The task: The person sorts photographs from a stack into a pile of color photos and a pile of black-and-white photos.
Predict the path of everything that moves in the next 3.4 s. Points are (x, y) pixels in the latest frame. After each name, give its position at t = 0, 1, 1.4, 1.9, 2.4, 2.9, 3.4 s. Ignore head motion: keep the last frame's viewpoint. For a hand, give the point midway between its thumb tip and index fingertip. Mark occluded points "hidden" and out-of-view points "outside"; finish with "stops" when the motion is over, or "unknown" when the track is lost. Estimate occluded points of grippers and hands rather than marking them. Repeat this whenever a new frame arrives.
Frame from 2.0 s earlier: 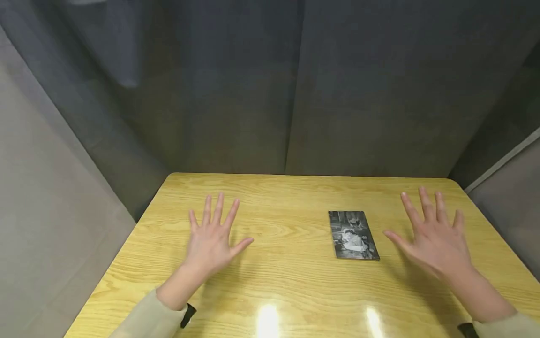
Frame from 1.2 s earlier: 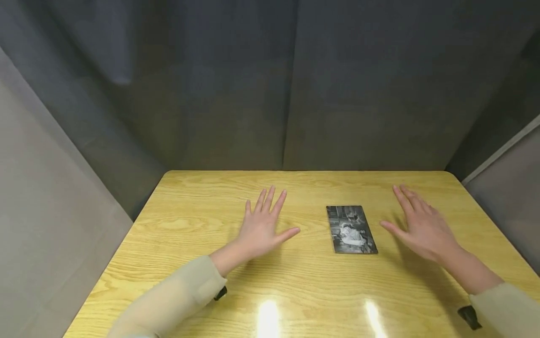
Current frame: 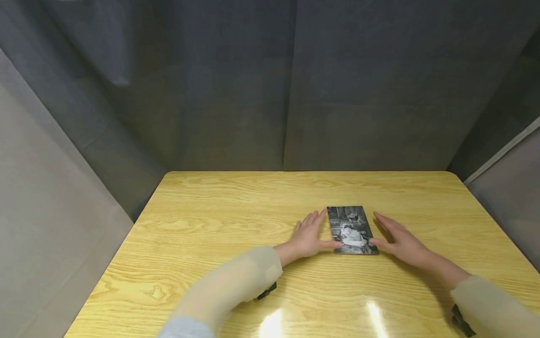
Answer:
black-and-white photo of a figure in white: (352, 230) (352, 230) (352, 229) (352, 228) (353, 228) (351, 224) (336, 211)
right hand: (378, 224) (372, 227) (372, 226) (372, 226) (372, 225) (372, 220) (358, 206)

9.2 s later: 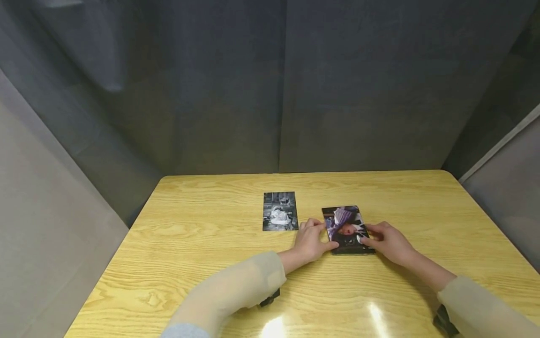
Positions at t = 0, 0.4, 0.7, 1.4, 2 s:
color photo of a person with purple fabric: (348, 229) (348, 228) (349, 228) (345, 221) (325, 217)
left hand: (338, 231) (338, 230) (337, 228) (332, 221) (313, 216)
right hand: (368, 231) (368, 229) (371, 227) (369, 220) (350, 217)

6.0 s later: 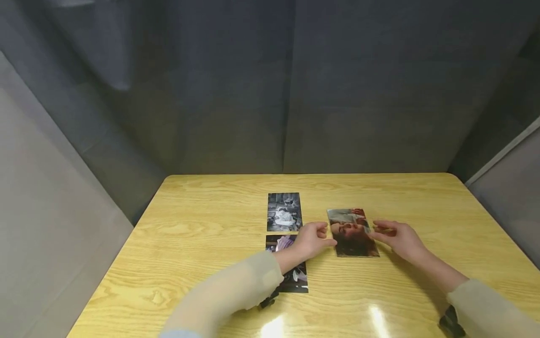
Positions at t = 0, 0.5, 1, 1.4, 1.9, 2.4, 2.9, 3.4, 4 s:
color photo of a woman's face: (352, 232) (352, 232) (353, 232) (353, 232) (353, 231) (353, 230) (353, 231) (353, 229) (343, 219)
left hand: (337, 230) (341, 241) (340, 242) (340, 241) (341, 239) (341, 240) (344, 238) (343, 238) (329, 219)
right hand: (376, 226) (375, 231) (374, 231) (374, 230) (372, 229) (373, 229) (374, 230) (375, 228) (366, 218)

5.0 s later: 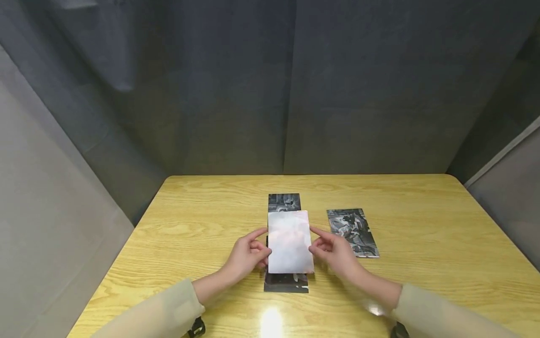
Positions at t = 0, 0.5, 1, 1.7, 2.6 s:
color photo of a woman's face: (290, 241) (285, 259) stops
left hand: (279, 237) (275, 253) stops
right hand: (317, 236) (312, 254) stops

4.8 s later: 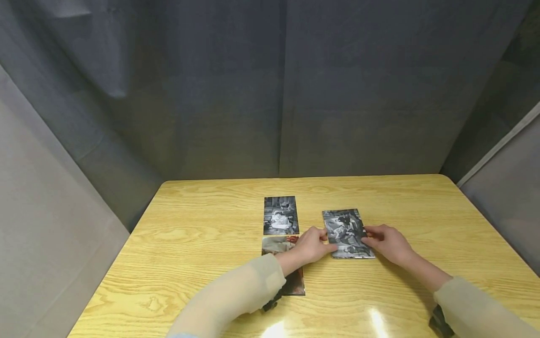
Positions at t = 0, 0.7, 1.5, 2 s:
black-and-white photo of a busy scene: (348, 233) (348, 233) (341, 221) (315, 210)
left hand: (339, 236) (339, 236) (330, 225) (304, 213)
right hand: (369, 233) (370, 232) (364, 218) (339, 210)

